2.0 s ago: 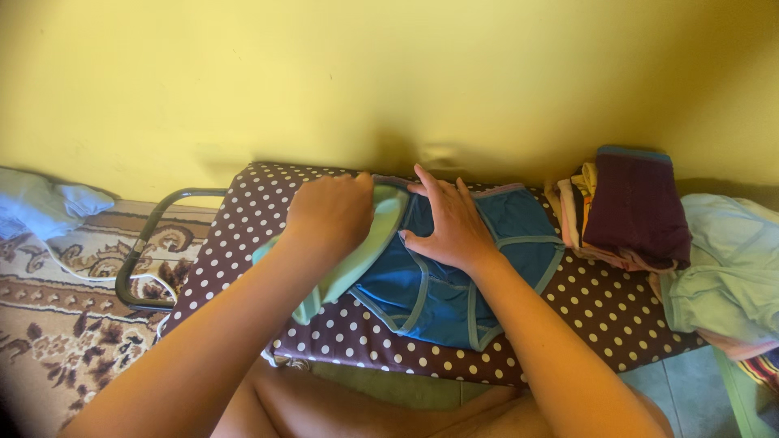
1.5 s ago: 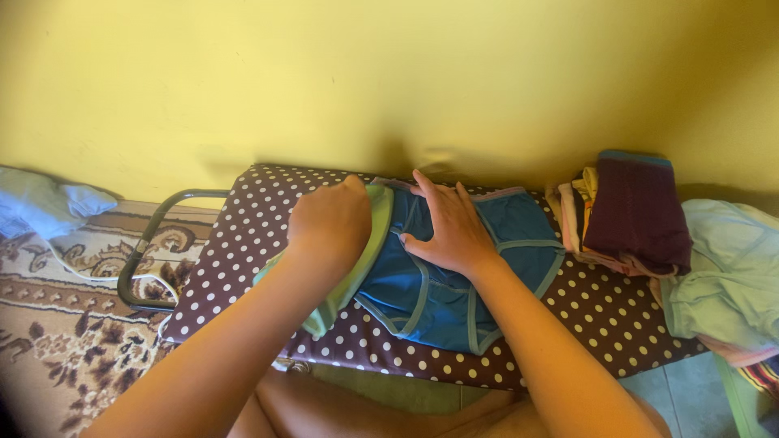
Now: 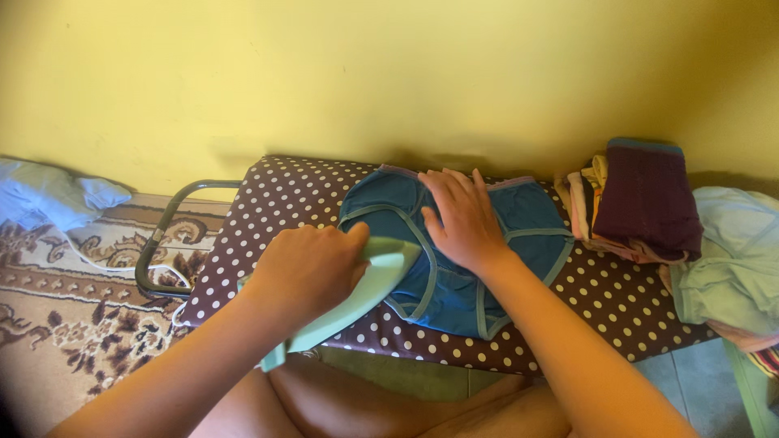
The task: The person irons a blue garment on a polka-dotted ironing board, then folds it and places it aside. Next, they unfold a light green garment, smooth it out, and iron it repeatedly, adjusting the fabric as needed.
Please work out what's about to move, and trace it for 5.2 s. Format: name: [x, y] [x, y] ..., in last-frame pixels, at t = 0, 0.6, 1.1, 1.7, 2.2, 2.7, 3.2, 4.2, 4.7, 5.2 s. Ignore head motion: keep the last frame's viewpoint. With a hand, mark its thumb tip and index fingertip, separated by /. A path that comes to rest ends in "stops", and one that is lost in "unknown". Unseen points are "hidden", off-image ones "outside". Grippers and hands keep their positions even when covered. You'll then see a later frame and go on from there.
mint green clothes iron: [341, 294] [316, 256] [339, 288] [341, 299] [228, 188] [256, 182] [302, 202] [357, 229] [414, 247] [401, 265]
left hand: [364, 267]/[343, 252] [348, 231]/[335, 209] [366, 248]/[352, 237] [368, 268]/[355, 256] [201, 179]/[183, 160] [237, 166]/[234, 154] [293, 170]/[282, 153] [360, 179]/[358, 173] [432, 193]/[429, 190] [413, 222]/[415, 218]
right hand: [425, 211]/[423, 173] [406, 330]/[415, 323] [467, 246]/[472, 223] [468, 254]/[480, 223] [469, 255]/[484, 217] [471, 252]/[485, 217] [470, 251]/[482, 217] [471, 252]/[489, 215] [472, 251]/[500, 208] [486, 233]/[497, 197]

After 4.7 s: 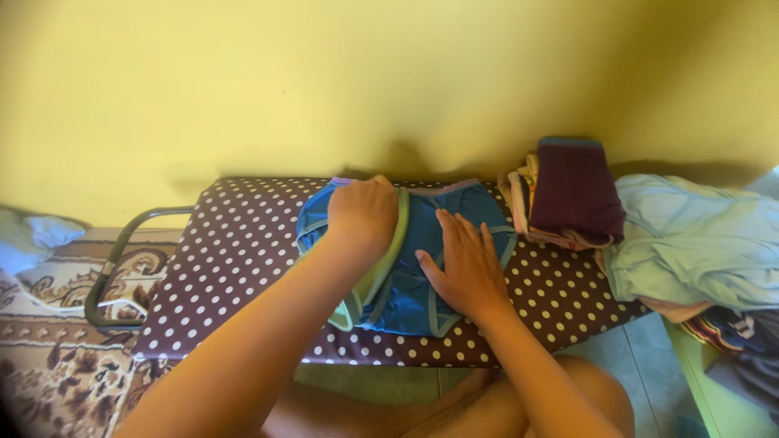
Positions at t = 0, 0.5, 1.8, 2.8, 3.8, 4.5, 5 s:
mint green clothes iron: [365, 255] [351, 274] [369, 260] [332, 256] [310, 277] [312, 271] [307, 314]
left hand: [377, 202]/[374, 199] [359, 231]/[361, 227] [382, 218]/[383, 215] [341, 201]/[339, 194] [317, 232]/[319, 224] [327, 220]/[323, 213] [317, 266]/[316, 261]
right hand: [420, 254]/[443, 210] [433, 235]/[440, 200] [429, 257]/[456, 194] [397, 269]/[420, 219] stops

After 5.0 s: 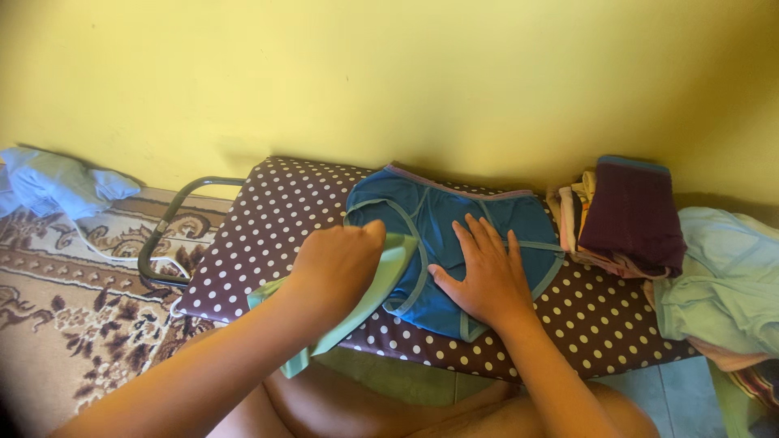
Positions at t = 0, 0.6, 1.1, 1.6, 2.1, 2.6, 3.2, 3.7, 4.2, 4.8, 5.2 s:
mint green clothes iron: [344, 296] [335, 296] [329, 239] [320, 263] [294, 247] [312, 208] [248, 175] [267, 173] [259, 166] stops
left hand: [360, 251]/[359, 245] [350, 251]/[355, 244] [336, 186]/[337, 185] [330, 220]/[328, 210] [300, 199]/[301, 193] [291, 167]/[304, 156] [229, 154]/[221, 135] [241, 168]/[231, 146] [392, 284]/[409, 266] [406, 318]/[411, 306] [411, 314]/[422, 299]
right hand: [433, 270]/[460, 222] [437, 268]/[462, 222] [439, 272]/[463, 223] [439, 274]/[459, 225] [439, 273]/[456, 226] [438, 272]/[457, 225] [447, 272]/[463, 226] [447, 268]/[462, 223] [457, 258]/[465, 228] [459, 325]/[456, 307] [469, 315]/[464, 299]

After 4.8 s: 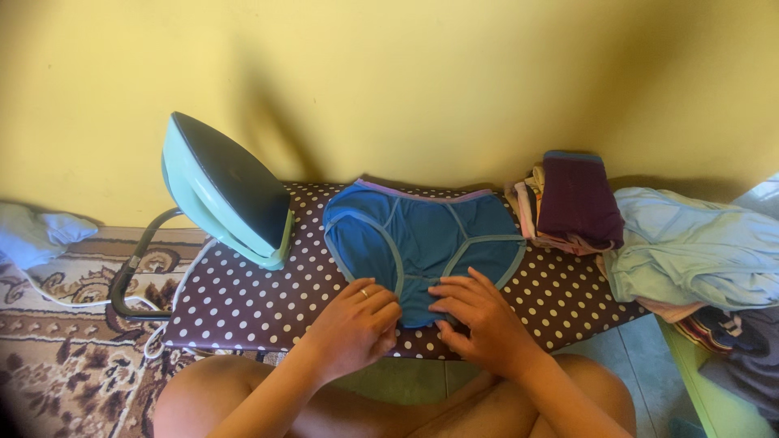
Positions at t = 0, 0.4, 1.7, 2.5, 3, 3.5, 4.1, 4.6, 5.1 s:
dark blue briefs with purple waistband: [424, 249] [418, 254] [414, 259] [438, 250] [440, 257] [444, 255] [446, 256] [400, 257] [427, 251]
left hand: [390, 329]/[394, 316] [394, 324]/[403, 307] [332, 274]/[299, 245] [415, 291]/[423, 246] [412, 299]/[423, 259] [415, 284]/[414, 247] [388, 254]/[368, 240] [352, 253]/[339, 230] [443, 294]/[444, 248]
right hand: [441, 327]/[436, 311] [449, 317]/[442, 302] [411, 293]/[407, 254] [442, 282]/[434, 230] [391, 218]/[402, 197] [421, 227]/[422, 202] [422, 248]/[425, 220] [402, 235]/[403, 203] [471, 239]/[463, 216]

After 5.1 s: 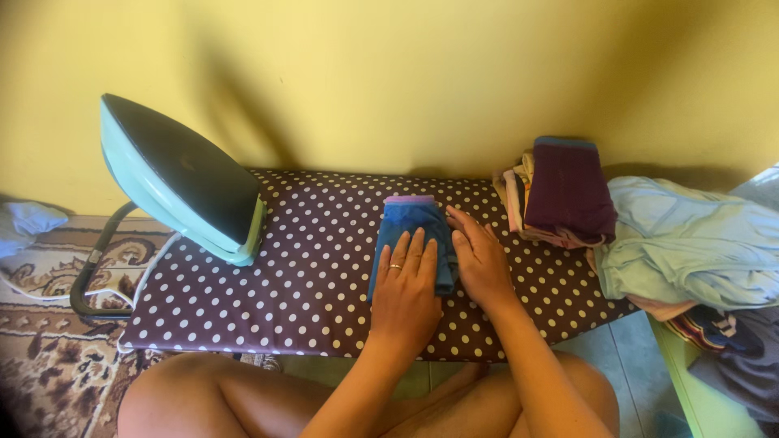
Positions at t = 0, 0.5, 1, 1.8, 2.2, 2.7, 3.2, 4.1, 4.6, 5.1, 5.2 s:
dark blue briefs with purple waistband: [411, 243] [417, 249] [424, 256] [475, 244] [590, 158] [586, 156] [565, 160] stops
pale blue-green underwear: [688, 243] [688, 243] [688, 243] [688, 243] [688, 243] [688, 243] [690, 240] [642, 223] [471, 207] [442, 263] [429, 262]
left hand: [427, 289]/[429, 240] [451, 304]/[444, 247] [438, 246]/[434, 209] [451, 231]/[464, 200] [567, 158]/[560, 126] [575, 157]/[571, 134] [729, 245]/[734, 218] [666, 179]/[681, 162] [362, 183]/[397, 178] [293, 235]/[299, 236] [300, 237]/[288, 230]
right hand: [457, 231]/[449, 207] [435, 229]/[429, 213] [452, 238]/[466, 222] [495, 239]/[488, 213] [603, 162]/[606, 136] [584, 163]/[585, 140] outside outside [625, 207]/[613, 171] [540, 215]/[546, 214] [538, 229]/[541, 220]

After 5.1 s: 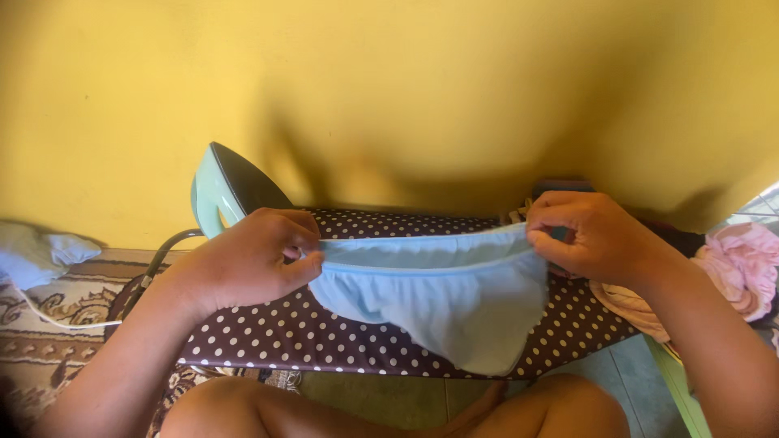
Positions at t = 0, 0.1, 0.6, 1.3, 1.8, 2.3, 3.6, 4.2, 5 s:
pale blue-green underwear: [438, 292] [425, 292] [422, 288] [398, 295] [424, 253] [412, 208] [389, 297] [391, 299] [393, 293]
left hand: [315, 260]/[317, 262] [320, 262]/[306, 257] [314, 251]/[328, 245] [308, 243]/[311, 237] [313, 222]/[313, 218] [269, 159]/[273, 142] [350, 221]/[357, 206] [354, 218]/[353, 216] [374, 265]/[359, 231]
right hand: [531, 242]/[536, 241] [530, 254]/[532, 246] [524, 253]/[520, 247] [471, 293]/[471, 281] [522, 199]/[531, 203] [545, 166]/[556, 152] [437, 232]/[433, 223] [430, 230]/[431, 225] [422, 273]/[433, 243]

